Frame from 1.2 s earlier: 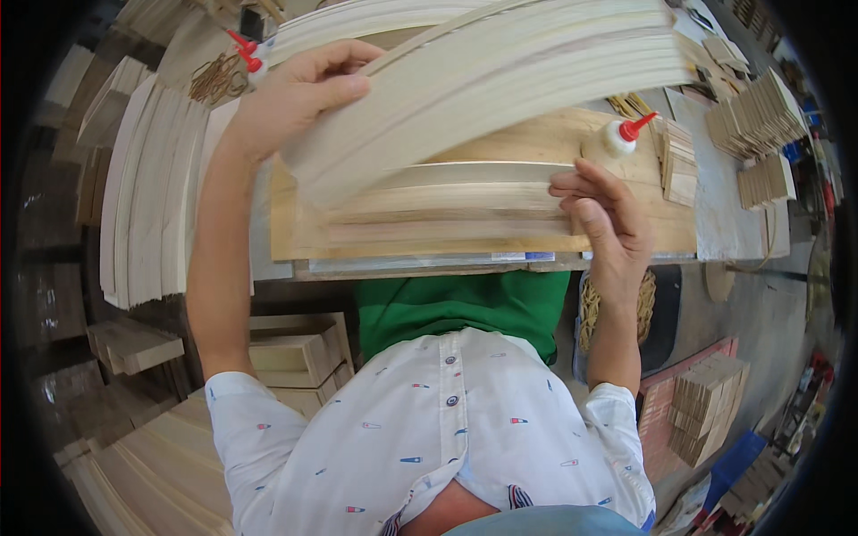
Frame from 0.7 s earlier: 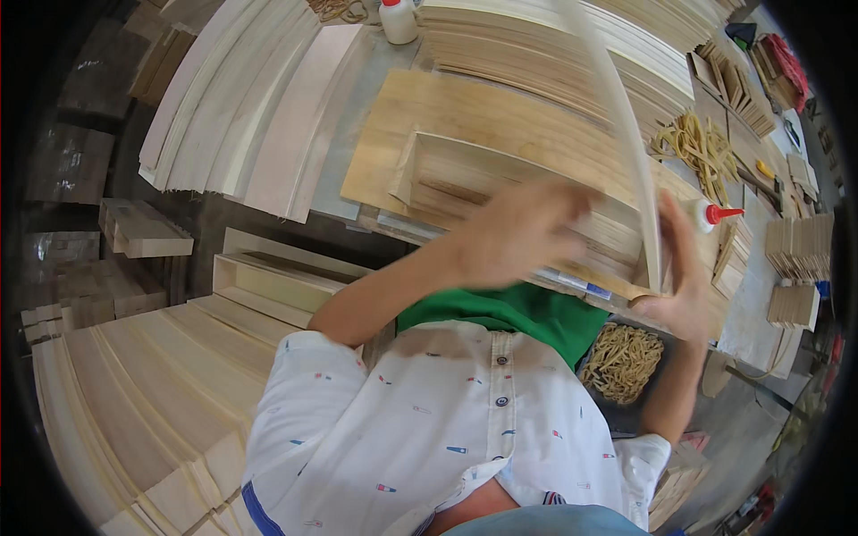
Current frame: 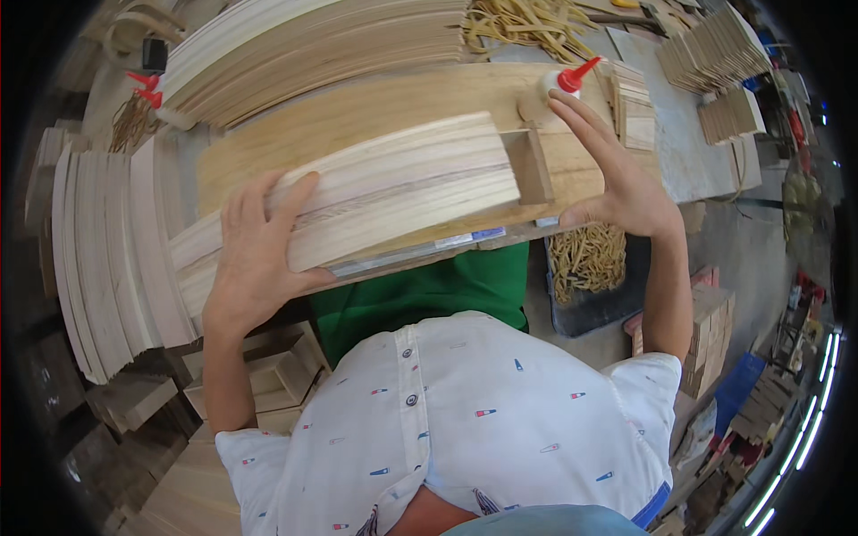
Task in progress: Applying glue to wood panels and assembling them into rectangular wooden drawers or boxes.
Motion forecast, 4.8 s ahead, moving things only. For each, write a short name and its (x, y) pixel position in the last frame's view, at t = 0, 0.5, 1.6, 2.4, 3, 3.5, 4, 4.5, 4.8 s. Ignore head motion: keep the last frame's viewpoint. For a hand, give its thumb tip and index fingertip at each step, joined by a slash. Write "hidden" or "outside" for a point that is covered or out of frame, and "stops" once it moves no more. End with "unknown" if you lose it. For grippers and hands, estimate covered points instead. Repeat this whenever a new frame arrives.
thin pale wood panel with dark streak: (359, 201) (395, 189) (387, 192) (364, 198) (387, 197) (388, 196) (370, 203) stops
long rectangular wooden box frame: (528, 166) hidden hidden hidden hidden hidden hidden hidden (359, 162)
left hand: (321, 278)/(312, 182) (353, 262)/(362, 163) (252, 300)/(210, 206) (248, 289)/(233, 205) (243, 293)/(218, 202) (221, 245)/(218, 224) (261, 257)/(227, 202) (223, 243)/(238, 227) (227, 240)/(244, 230)
right hand: (556, 237)/(550, 105) (553, 224)/(538, 115) (550, 217)/(542, 114) (570, 213)/(549, 118) (545, 222)/(535, 122) (540, 149)/(526, 149) (548, 219)/(529, 118) (561, 153)/(548, 160) (548, 142)/(533, 153)

